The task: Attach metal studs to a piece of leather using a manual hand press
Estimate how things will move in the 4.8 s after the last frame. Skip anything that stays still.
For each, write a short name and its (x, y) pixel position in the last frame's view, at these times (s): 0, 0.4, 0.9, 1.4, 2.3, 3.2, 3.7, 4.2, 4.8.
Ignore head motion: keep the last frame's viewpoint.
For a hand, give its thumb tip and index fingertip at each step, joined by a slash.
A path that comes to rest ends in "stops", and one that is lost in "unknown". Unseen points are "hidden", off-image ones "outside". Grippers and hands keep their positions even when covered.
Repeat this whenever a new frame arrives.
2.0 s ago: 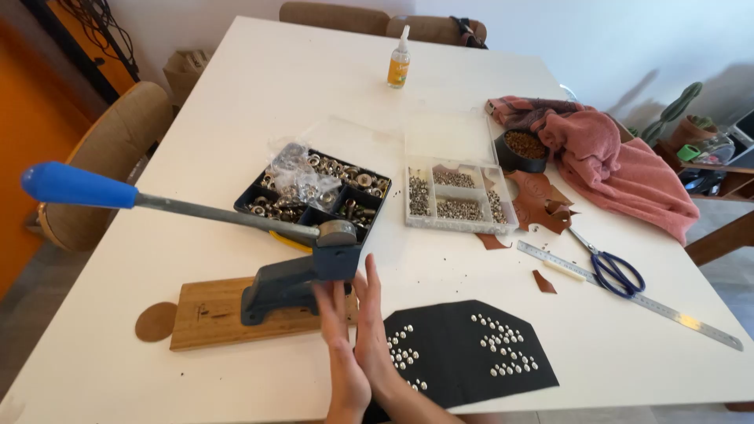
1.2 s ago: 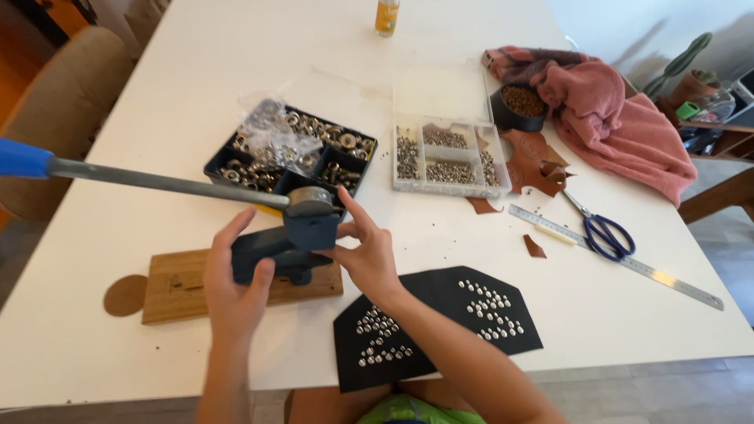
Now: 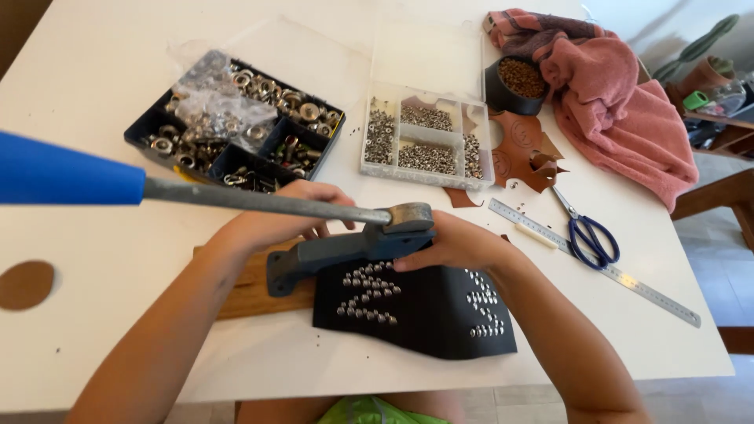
black studded leather piece: (418, 304) (422, 285) (400, 287) (393, 281) (395, 285) (405, 306) (408, 312) (409, 301) (413, 294)
left hand: (349, 209)/(353, 217) (366, 247)/(370, 250) (359, 250)/(358, 251) (366, 248)/(361, 249) (372, 245)/(364, 249) (374, 237)/(384, 239) (386, 246)/(389, 250) (384, 245)/(385, 251) (380, 249)/(378, 256)
right hand: (393, 270)/(382, 245) (400, 259)/(392, 240) (386, 259)/(386, 244) (393, 253)/(398, 241) (390, 245)/(386, 240) (311, 116)/(296, 94) outside outside outside

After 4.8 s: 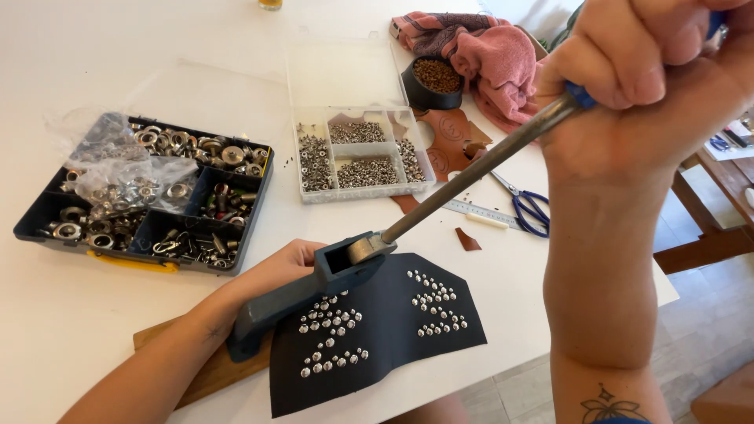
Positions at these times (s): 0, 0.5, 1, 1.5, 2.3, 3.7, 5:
manual hand press with blue handle and wooden base: (300, 294) (298, 293) (294, 293) (281, 304) (302, 293) (306, 295) (281, 308)
black studded leather piece: (379, 318) (377, 317) (381, 313) (378, 318) (381, 313) (381, 304) (391, 293)
left hand: (340, 276)/(339, 283) (338, 271)/(342, 281) (339, 275)/(341, 277) (342, 272)/(350, 276) (340, 270)/(343, 272) (351, 263)/(334, 249) (345, 267)/(344, 271)
right hand: outside/(707, 48) (682, 5)/(692, 60) outside/(685, 6) outside (708, 54)/(702, 66) (682, 118)/(660, 148) outside

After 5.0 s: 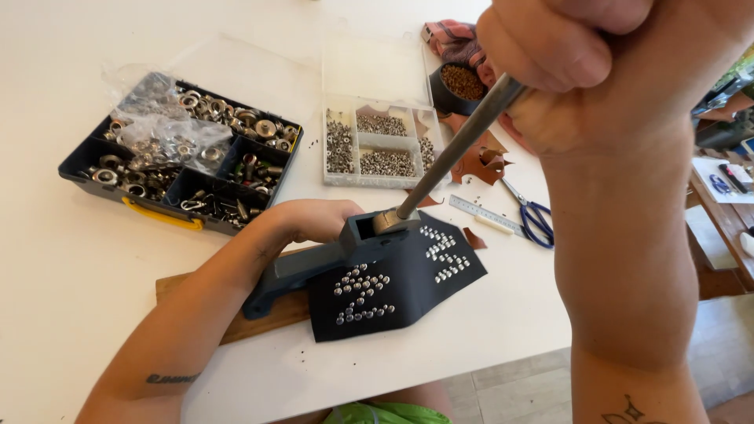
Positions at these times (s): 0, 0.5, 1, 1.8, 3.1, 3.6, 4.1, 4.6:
manual hand press with blue handle and wooden base: (324, 258) (322, 256) (320, 254) (308, 258) stops
black studded leather piece: (401, 277) (399, 274) (401, 273) (392, 266) (385, 250) (376, 248) (364, 249) (365, 254)
left hand: (360, 247)/(358, 250) (357, 242)/(356, 245) (357, 245)/(369, 237) (336, 241)/(331, 243) (343, 239)/(350, 241) (344, 248)/(345, 244) (338, 244)/(330, 243) (332, 247)/(336, 245)

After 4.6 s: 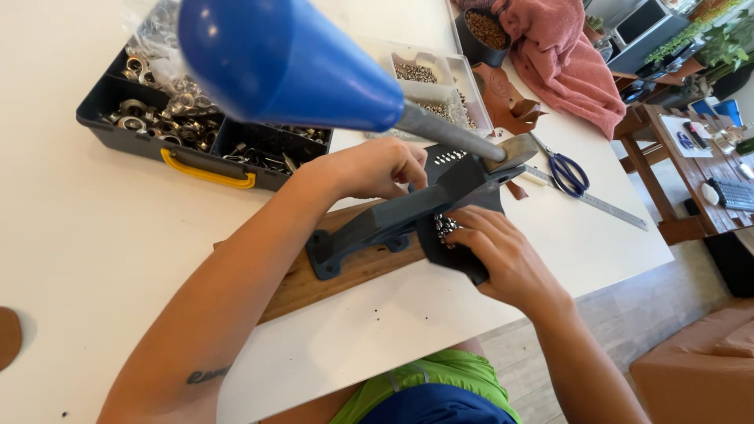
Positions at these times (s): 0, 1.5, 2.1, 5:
manual hand press with blue handle and wooden base: (406, 212) (524, 235) (438, 199) (408, 211)
black studded leather piece: (462, 206) (442, 228) (462, 212) (453, 209)
left hand: (412, 204)/(418, 201) (400, 218)/(417, 187) (418, 211)/(432, 179) (425, 195)/(429, 195)

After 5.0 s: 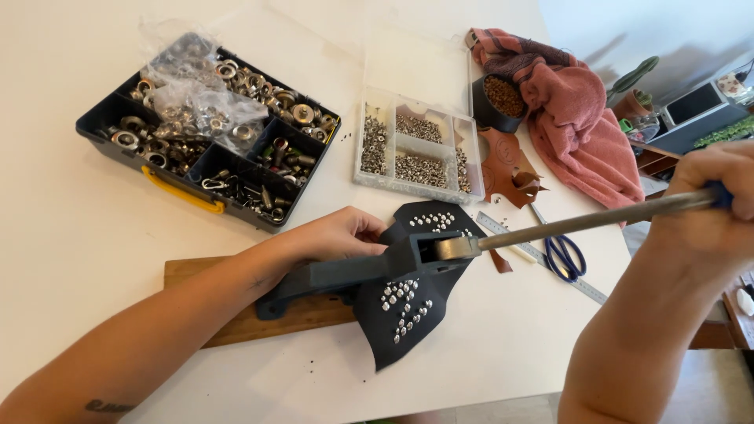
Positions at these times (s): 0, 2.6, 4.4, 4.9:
left hand: (389, 253)/(395, 254) (391, 250)/(364, 245) (387, 241)/(374, 247) (387, 247)/(373, 252)

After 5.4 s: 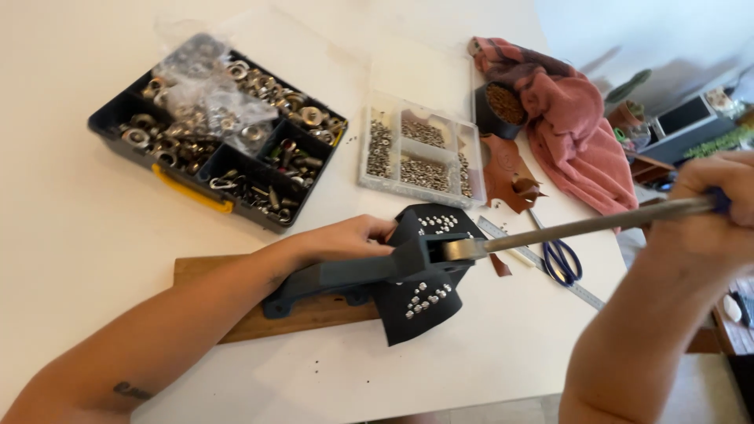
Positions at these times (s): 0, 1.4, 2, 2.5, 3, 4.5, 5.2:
manual hand press with blue handle and wooden base: (359, 272) hidden hidden (357, 279) (360, 284) (372, 287) (389, 304)
black studded leather piece: (428, 269) (424, 276) (420, 275) (418, 279) (426, 279) (418, 282) (427, 280)
left hand: (400, 257)/(403, 256) (411, 271)/(392, 278) (408, 276)/(393, 280) (391, 269)/(395, 276) (390, 285)/(403, 280) (391, 266)/(394, 274) (394, 270)/(398, 275)

